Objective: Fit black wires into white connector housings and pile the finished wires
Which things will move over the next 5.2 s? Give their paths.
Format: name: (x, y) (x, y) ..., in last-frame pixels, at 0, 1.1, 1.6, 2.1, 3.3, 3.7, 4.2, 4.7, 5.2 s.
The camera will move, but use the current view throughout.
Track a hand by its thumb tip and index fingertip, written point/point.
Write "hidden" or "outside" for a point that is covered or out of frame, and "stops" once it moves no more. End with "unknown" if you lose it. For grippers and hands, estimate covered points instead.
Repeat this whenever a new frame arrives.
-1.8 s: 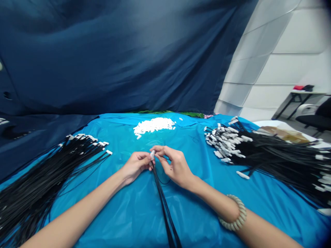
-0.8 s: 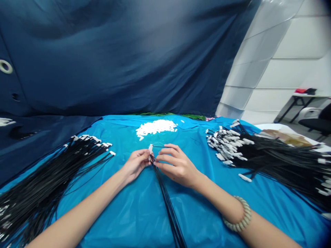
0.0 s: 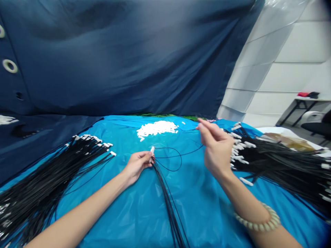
left hand: (153, 153)/(154, 157) (158, 155)/(160, 157) (161, 159)/(161, 163) (157, 155)/(158, 159) (156, 155)/(155, 157) (155, 154)/(155, 156) (158, 158)/(160, 161) (158, 156)/(160, 158) (157, 157)/(159, 157)
right hand: (199, 128)/(197, 121) (165, 154)/(162, 157) (165, 156)/(163, 159) (164, 166)/(163, 155) (161, 160)/(163, 162) (164, 164)/(159, 159) (161, 166)/(161, 167) (163, 164)/(160, 164) (164, 161)/(160, 161)

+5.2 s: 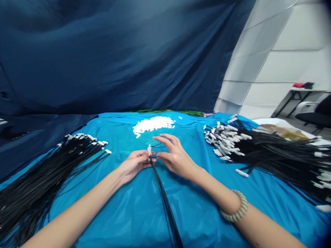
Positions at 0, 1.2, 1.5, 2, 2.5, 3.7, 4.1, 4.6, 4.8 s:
left hand: (152, 154)/(154, 154) (154, 156)/(154, 155) (154, 155)/(155, 154) (153, 153)/(156, 156) (150, 151)/(154, 153) (152, 153)/(156, 155) (156, 157)/(159, 159) (151, 152)/(154, 153) (151, 152)/(153, 153)
right hand: (159, 157)/(155, 158) (156, 164)/(153, 166) (156, 163)/(152, 161) (191, 124)/(187, 118) (164, 151)/(163, 152) (162, 151)/(163, 153) (159, 155)/(159, 159) (158, 163)/(152, 164) (159, 163)/(152, 165)

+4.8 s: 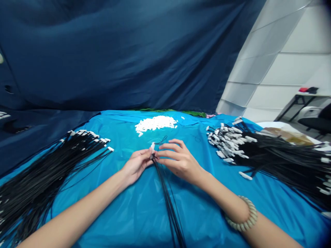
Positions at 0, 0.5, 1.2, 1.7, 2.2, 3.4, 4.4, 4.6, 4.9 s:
left hand: (154, 151)/(157, 152) (153, 149)/(157, 153) (153, 149)/(157, 150) (154, 149)/(158, 150) (158, 153)/(160, 154) (149, 146)/(152, 147) (150, 145)/(153, 149) (152, 147)/(154, 150) (154, 149)/(157, 151)
right hand: (162, 162)/(156, 164) (205, 122)/(203, 118) (167, 149)/(165, 155) (167, 150)/(164, 153) (165, 154)/(165, 159) (164, 159)/(157, 156) (202, 126)/(198, 118) (178, 141)/(176, 139) (168, 149)/(165, 149)

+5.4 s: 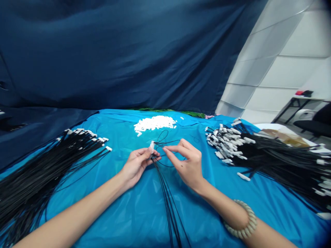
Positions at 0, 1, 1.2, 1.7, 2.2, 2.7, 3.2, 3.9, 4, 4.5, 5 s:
left hand: (153, 150)/(156, 153) (154, 150)/(157, 153) (155, 151)/(158, 154) (158, 154)/(160, 158) (154, 150)/(156, 151) (152, 147)/(154, 151) (151, 147)/(153, 151) (154, 150)/(156, 152) (154, 150)/(157, 152) (155, 151)/(157, 153) (157, 153)/(159, 155)
right hand: (167, 149)/(164, 150) (167, 150)/(164, 151) (167, 151)/(165, 152) (166, 153)/(167, 156) (161, 164)/(155, 167) (162, 169)/(154, 170) (208, 124)/(207, 117) (165, 150)/(160, 155) (165, 151)/(160, 156) (165, 150)/(161, 155) (166, 151)/(164, 155)

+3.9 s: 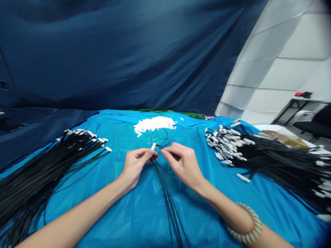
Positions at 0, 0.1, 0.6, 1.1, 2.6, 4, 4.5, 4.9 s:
black wire bundle with white connector: (163, 182) (164, 182) (163, 182) (163, 183) (160, 180) (158, 183) stops
right hand: (164, 151)/(160, 156) (164, 152)/(160, 157) (164, 151)/(160, 156) (165, 152)/(164, 156) (168, 153)/(168, 157) (159, 168)/(154, 165) (159, 169)/(155, 169) (159, 172)/(152, 163)

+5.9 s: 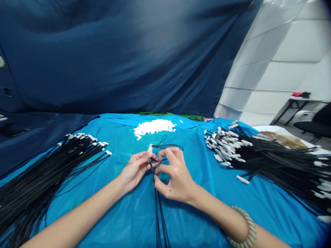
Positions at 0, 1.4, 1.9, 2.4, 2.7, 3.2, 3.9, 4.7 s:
right hand: (157, 176)/(157, 176) (186, 142)/(181, 137) (167, 158)/(164, 160) (166, 159)/(162, 159) (166, 161)/(162, 160) (166, 161)/(161, 160) (164, 163)/(160, 162) (162, 164)/(157, 158)

